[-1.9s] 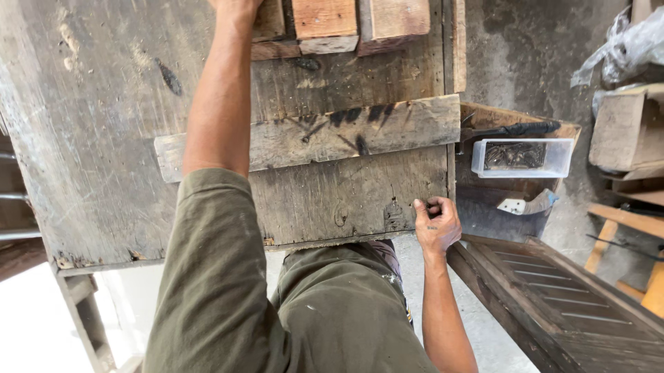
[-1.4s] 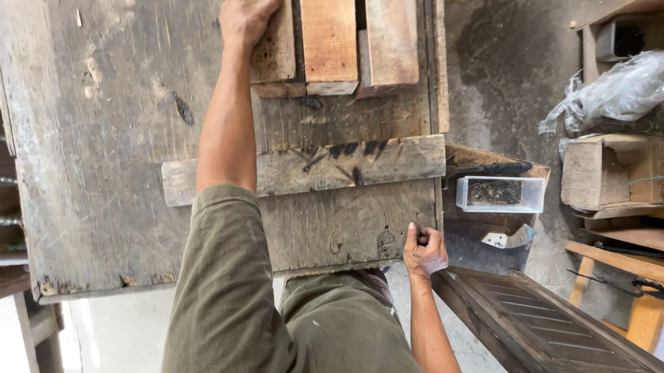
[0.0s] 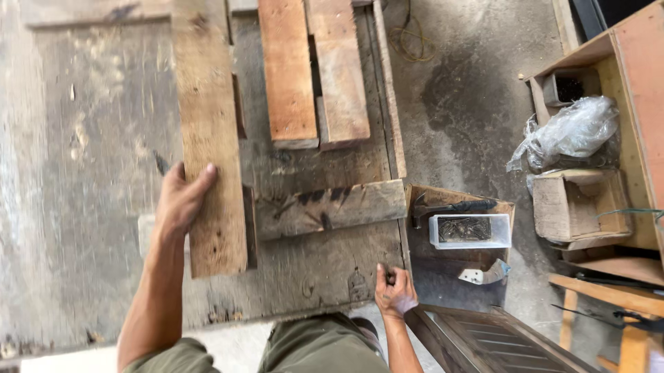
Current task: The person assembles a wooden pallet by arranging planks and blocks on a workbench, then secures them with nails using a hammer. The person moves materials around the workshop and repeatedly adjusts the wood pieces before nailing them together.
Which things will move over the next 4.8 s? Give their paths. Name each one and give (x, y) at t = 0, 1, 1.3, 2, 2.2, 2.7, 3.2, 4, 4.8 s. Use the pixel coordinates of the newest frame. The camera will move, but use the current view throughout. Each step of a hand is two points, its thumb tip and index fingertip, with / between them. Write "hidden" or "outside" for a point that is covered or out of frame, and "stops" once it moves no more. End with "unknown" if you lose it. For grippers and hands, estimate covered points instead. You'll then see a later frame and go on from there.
pale yellowish plank with three blocks: (209, 119) (251, 222) (250, 220) (196, 175) (149, 182) (120, 148) (121, 119) (113, 113) (117, 117)
left hand: (213, 170)/(207, 162) (252, 286)/(246, 283) (251, 263)/(247, 263) (157, 222)/(157, 236) (107, 202)/(94, 222) (80, 138)/(63, 144) (81, 90)/(66, 107) (221, 146)/(203, 80) (224, 139)/(204, 78)
right hand: (380, 268)/(390, 273) (378, 279)/(386, 285) (379, 279)/(387, 286) (379, 281)/(387, 286) (380, 279)/(386, 285) (379, 269)/(384, 279) (376, 268)/(382, 276) (333, 140)/(372, 103) (329, 150)/(364, 105)

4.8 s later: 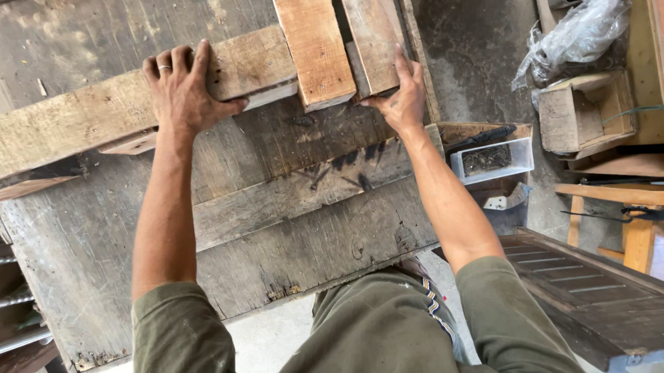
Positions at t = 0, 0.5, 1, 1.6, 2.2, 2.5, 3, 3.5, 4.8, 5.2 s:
pale yellowish plank with three blocks: (119, 111) (113, 105) (110, 110) (129, 151) (145, 257) (146, 245) (78, 156) (122, 144) (103, 125) (82, 219)
left hand: (243, 113)/(203, 42) (243, 117)/(204, 45) (249, 118)/(207, 46) (242, 198)/(231, 127) (146, 253)/(49, 280) (151, 232)/(58, 243) (125, 180)/(135, 105) (157, 160)/(157, 81) (185, 151)/(162, 73) (170, 227)/(127, 165)

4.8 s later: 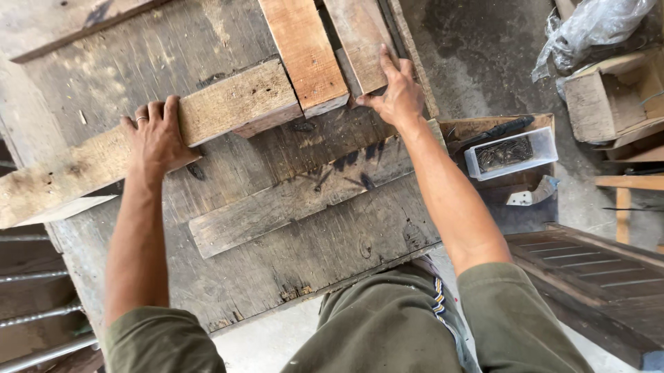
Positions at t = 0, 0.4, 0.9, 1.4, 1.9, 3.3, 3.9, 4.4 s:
pale yellowish plank with three blocks: (133, 145) (117, 228) outside outside (304, 277) (221, 197) hidden hidden
weathered grey-brown plank with three blocks: hidden hidden hidden hidden (239, 270) (240, 214) (289, 347) outside
left hand: (199, 161)/(176, 93) (188, 230)/(149, 175) outside outside (326, 283)/(313, 274) (302, 285)/(290, 279) (335, 327)/(341, 315) outside
right hand: (358, 108)/(387, 46) (359, 107)/(385, 49) (356, 255)/(331, 216) outside (337, 257)/(331, 251) (285, 203)/(265, 185) (357, 319)/(348, 282) outside

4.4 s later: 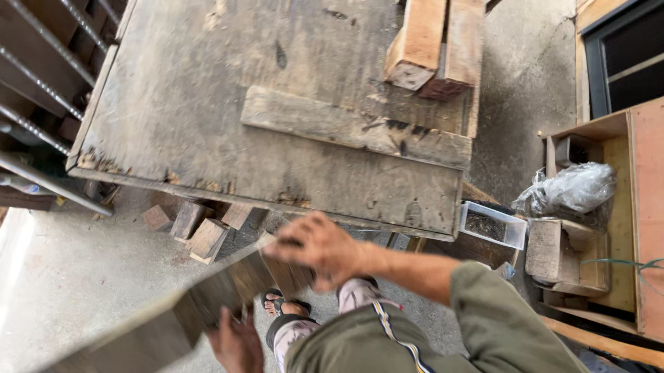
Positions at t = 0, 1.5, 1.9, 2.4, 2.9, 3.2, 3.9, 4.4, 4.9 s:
weathered grey-brown plank with three blocks: (213, 303) (279, 3) outside (272, 7) (269, 5) outside (283, 29) (264, 19) (285, 5)
left hand: (226, 316)/(209, 306) (370, 73)/(379, 17) (366, 59)/outside (293, 31)/(236, 11) (292, 37)/(235, 20) outside (251, 77)/(291, 47) (253, 66)/outside (260, 52)/(281, 9)
right hand: (316, 282)/(268, 248) (392, 159)/(414, 132) (391, 164)/(413, 135) (389, 167)/(413, 135) stops

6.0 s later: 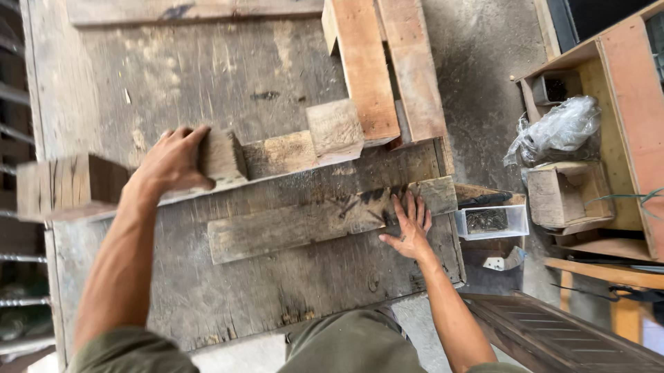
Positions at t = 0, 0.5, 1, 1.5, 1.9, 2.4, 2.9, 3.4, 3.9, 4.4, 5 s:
weathered grey-brown plank with three blocks: (213, 164) (276, 59) (284, 50) (301, 28) (290, 31) (291, 38) stops
left hand: (208, 192)/(207, 129) (235, 56)/(258, 56) (320, 103)/(293, 93) (315, 88)/(306, 70) (293, 114)/(270, 95) (458, 335)/(450, 310) (536, 369)/(527, 349) (491, 326)/(480, 323) (534, 344)/(527, 350) (570, 213)/(559, 215) (523, 120)/(511, 124)
right hand: (379, 239)/(395, 197) (380, 242)/(395, 198) (380, 240)/(395, 196) (380, 241)/(396, 196) (380, 238)/(397, 199) (433, 345)/(433, 342) outside (617, 356)/(616, 357) (644, 237)/(641, 237) (584, 141)/(578, 142) (530, 24)/(524, 26)

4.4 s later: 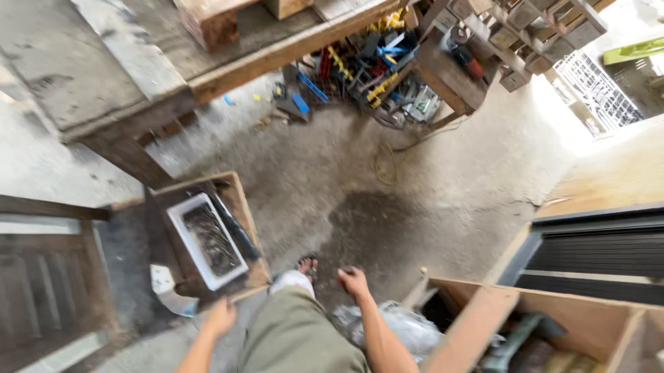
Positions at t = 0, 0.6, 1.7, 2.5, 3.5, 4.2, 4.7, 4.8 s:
left hand: (240, 295)/(235, 292) (277, 129)/(270, 126) outside outside outside outside outside outside
right hand: (332, 265)/(332, 266) (402, 149)/(400, 150) outside outside outside outside outside outside

